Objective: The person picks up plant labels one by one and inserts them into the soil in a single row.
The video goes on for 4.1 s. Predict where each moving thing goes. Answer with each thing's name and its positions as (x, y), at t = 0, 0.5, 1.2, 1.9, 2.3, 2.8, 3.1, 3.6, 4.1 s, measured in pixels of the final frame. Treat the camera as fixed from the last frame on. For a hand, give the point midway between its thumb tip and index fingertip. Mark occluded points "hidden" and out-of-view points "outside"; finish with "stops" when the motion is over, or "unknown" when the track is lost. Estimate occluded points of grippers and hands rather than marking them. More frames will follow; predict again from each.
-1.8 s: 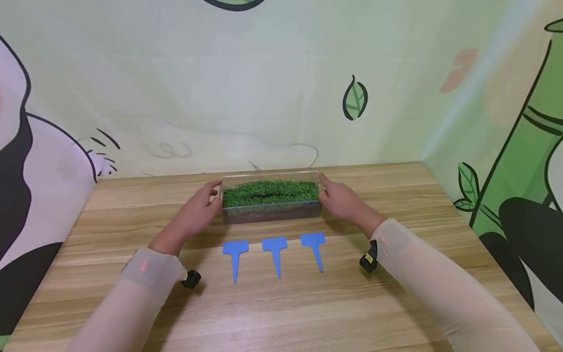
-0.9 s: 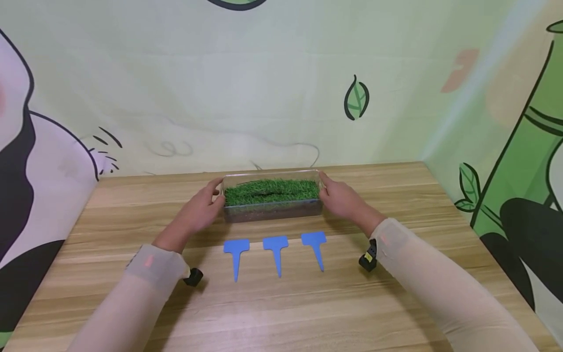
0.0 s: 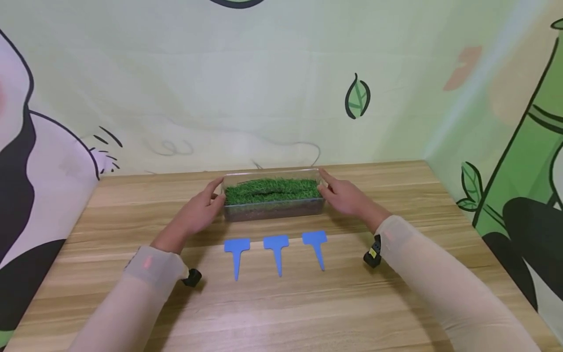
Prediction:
left hand: (226, 184) (226, 184) (224, 187) (252, 211) (280, 229) (306, 238) (315, 240) (318, 242) (317, 245)

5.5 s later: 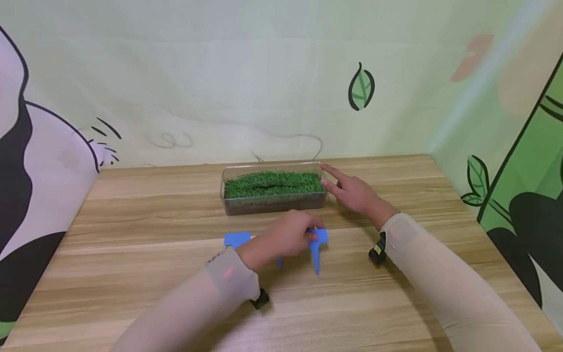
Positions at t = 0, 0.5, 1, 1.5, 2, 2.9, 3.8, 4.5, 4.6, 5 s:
blue T-shaped plant label: (316, 243) (294, 227) (268, 198) (248, 174) (245, 173) (246, 177) stops
left hand: (314, 228) (292, 217) (268, 188) (247, 168) (244, 167) (247, 169) (248, 173) stops

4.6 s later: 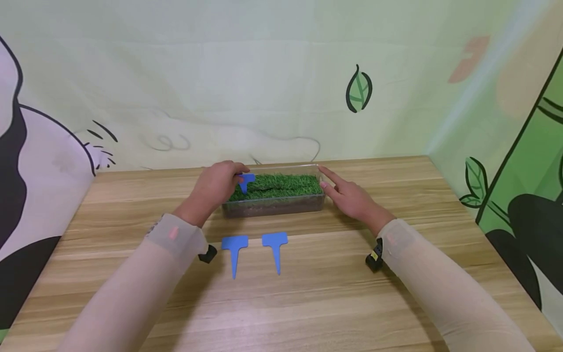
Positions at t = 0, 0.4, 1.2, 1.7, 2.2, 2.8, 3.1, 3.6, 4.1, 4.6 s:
left hand: (246, 175) (249, 177) (260, 190) (275, 221) (278, 234) (280, 243) (279, 245) (280, 243) stops

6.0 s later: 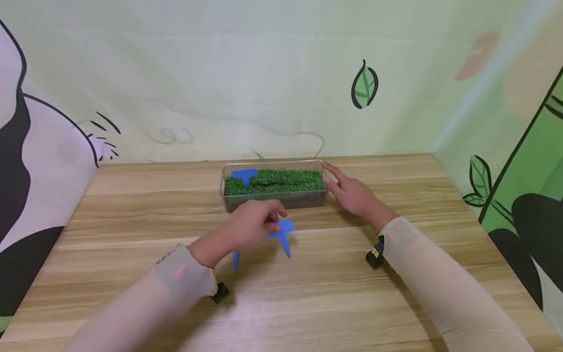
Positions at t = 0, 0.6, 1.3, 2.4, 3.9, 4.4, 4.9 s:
blue T-shaped plant label: (282, 234) (278, 197) (272, 172) stops
left hand: (281, 219) (275, 191) (269, 166) (273, 168) (273, 170) (273, 170) (266, 173)

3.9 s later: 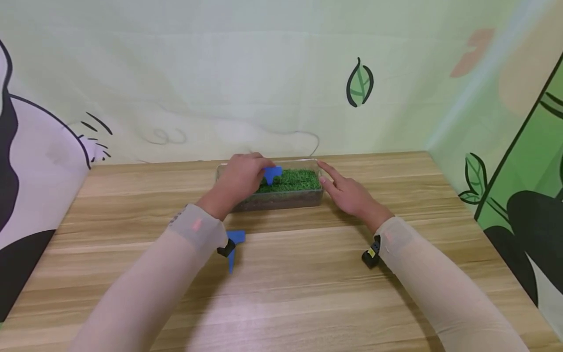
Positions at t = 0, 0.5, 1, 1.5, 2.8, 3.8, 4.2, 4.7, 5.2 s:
blue T-shaped plant label: (233, 243) (233, 243) (233, 243) (233, 243) (232, 245) (230, 241) (231, 238) (238, 229) (255, 214)
left hand: (269, 169) (268, 170) (261, 172) (261, 187) (240, 239) (238, 228) (238, 223) (242, 217) (256, 208)

